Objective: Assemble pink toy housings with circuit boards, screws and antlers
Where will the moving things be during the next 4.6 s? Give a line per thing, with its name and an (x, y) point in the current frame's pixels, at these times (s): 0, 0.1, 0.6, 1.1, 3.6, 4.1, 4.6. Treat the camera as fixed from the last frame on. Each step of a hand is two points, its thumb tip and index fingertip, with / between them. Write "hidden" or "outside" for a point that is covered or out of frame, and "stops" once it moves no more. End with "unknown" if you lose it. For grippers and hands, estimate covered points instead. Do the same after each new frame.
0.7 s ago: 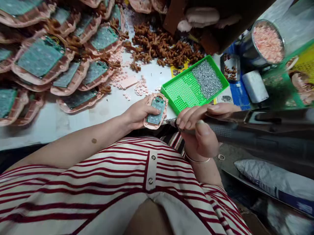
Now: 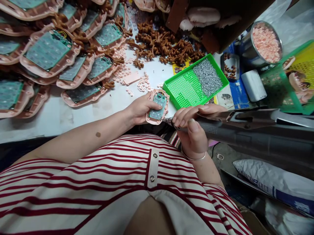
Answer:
grey electric screwdriver: (245, 133) (245, 133) (246, 128) (245, 129) hidden (247, 133) (248, 126)

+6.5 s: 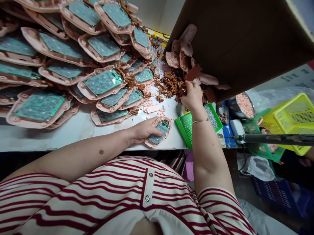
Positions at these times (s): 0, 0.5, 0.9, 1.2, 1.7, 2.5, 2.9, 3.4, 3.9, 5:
pink toy housing with circuit board: (158, 132) (158, 128) (155, 123) (155, 123) (155, 123) (155, 124) (155, 124) (156, 124) (155, 125) (156, 129)
brown plastic antler: hidden (187, 97) (171, 119) (172, 120) (173, 121) (176, 124) (176, 122) (179, 121) (177, 127) (295, 179)
left hand: (165, 136)/(168, 126) (165, 132)/(168, 121) (161, 125)/(164, 113) (160, 125)/(164, 113) (161, 126)/(164, 115) (161, 127)/(164, 117) (161, 126)/(163, 117) (162, 127)/(164, 118) (162, 127)/(162, 119) (162, 131)/(162, 122)
right hand: (185, 95)/(183, 86) (183, 93)/(184, 97) (164, 120)/(167, 119) (170, 126)/(175, 119) (171, 126)/(175, 121) (176, 130)/(175, 128) (175, 130)/(173, 128) (177, 129)/(176, 128) (176, 131)/(177, 130) (293, 180)/(293, 180)

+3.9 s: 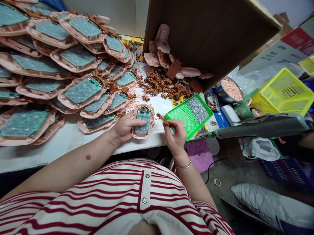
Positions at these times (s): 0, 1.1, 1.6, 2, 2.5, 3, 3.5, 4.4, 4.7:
pink toy housing with circuit board: (143, 121) (145, 125) (146, 125) (147, 125) (147, 122) (147, 122) (145, 121) (146, 126) (146, 129)
brown plastic antler: (162, 119) (282, 147) (242, 128) (224, 120) stops
brown plastic antler: hidden hidden hidden hidden (181, 93) (185, 107) (169, 116) (169, 110) (164, 113)
left hand: (149, 122)/(150, 115) (151, 126)/(151, 117) (152, 126)/(152, 119) (153, 124)/(152, 117) (155, 120)/(152, 113) (152, 121)/(154, 112) (150, 122)/(153, 111) (151, 127)/(156, 118) (152, 131)/(158, 121)
right hand: (166, 124)/(166, 122) (286, 150)/(285, 149) unknown

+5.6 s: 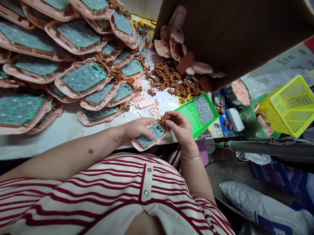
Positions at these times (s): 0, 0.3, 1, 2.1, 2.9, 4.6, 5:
pink toy housing with circuit board: (150, 135) (149, 135) (149, 137) (147, 136) (122, 79) (63, 70) (63, 70)
brown plastic antler: (164, 121) (164, 123) (165, 128) (163, 123) (133, 52) (97, 57) (97, 57)
left hand: (156, 139)/(161, 131) (156, 139)/(160, 130) (154, 141)/(161, 133) (152, 138)/(160, 133) (134, 84)/(127, 51) (159, 120)/(164, 118) (159, 118)/(165, 116)
right hand: (165, 121)/(166, 113) (164, 121)/(167, 114) (162, 126)/(167, 121) (174, 132)/(177, 122) (192, 125)/(191, 124) (209, 69)/(213, 59) (196, 71)/(203, 63)

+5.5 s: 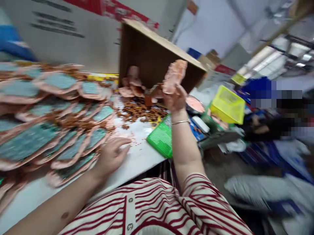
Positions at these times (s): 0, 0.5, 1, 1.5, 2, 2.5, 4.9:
pink toy housing shell: (174, 77) (127, 133) (113, 144) (103, 130) (98, 131) (96, 131) hidden
green and brown circuit board: hidden (112, 171) (112, 181) (113, 155) (122, 145) (121, 140) hidden
small round black speaker: hidden (110, 163) (107, 182) (112, 168) (128, 150) hidden (127, 138)
right hand: (176, 82)/(169, 77) (139, 142)/(129, 136) (124, 140)/(109, 152) (116, 162)/(112, 156) (129, 145)/(127, 140) (124, 149)/(127, 141) (120, 143)/(125, 134)

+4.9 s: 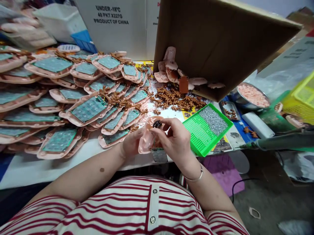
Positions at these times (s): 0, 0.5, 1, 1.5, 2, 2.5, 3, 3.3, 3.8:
pink toy housing shell: hidden (151, 134) (152, 136) (152, 135) (154, 136) (149, 132) (145, 129) (148, 142) (154, 143)
green and brown circuit board: hidden (157, 154) (161, 153) (166, 152) (166, 148) (161, 144) (164, 145) (169, 128) (163, 120)
small round black speaker: (158, 125) (157, 128) (160, 124) (160, 124) (158, 124) (151, 122) (147, 118) (155, 129) (157, 131)
right hand: (151, 128)/(156, 120) (158, 129)/(156, 125) (163, 128)/(163, 122) (162, 127)/(162, 123) (164, 127)/(158, 121) (164, 129)/(160, 115) (171, 147)/(167, 137) (166, 128)/(170, 129) (165, 120)/(166, 121)

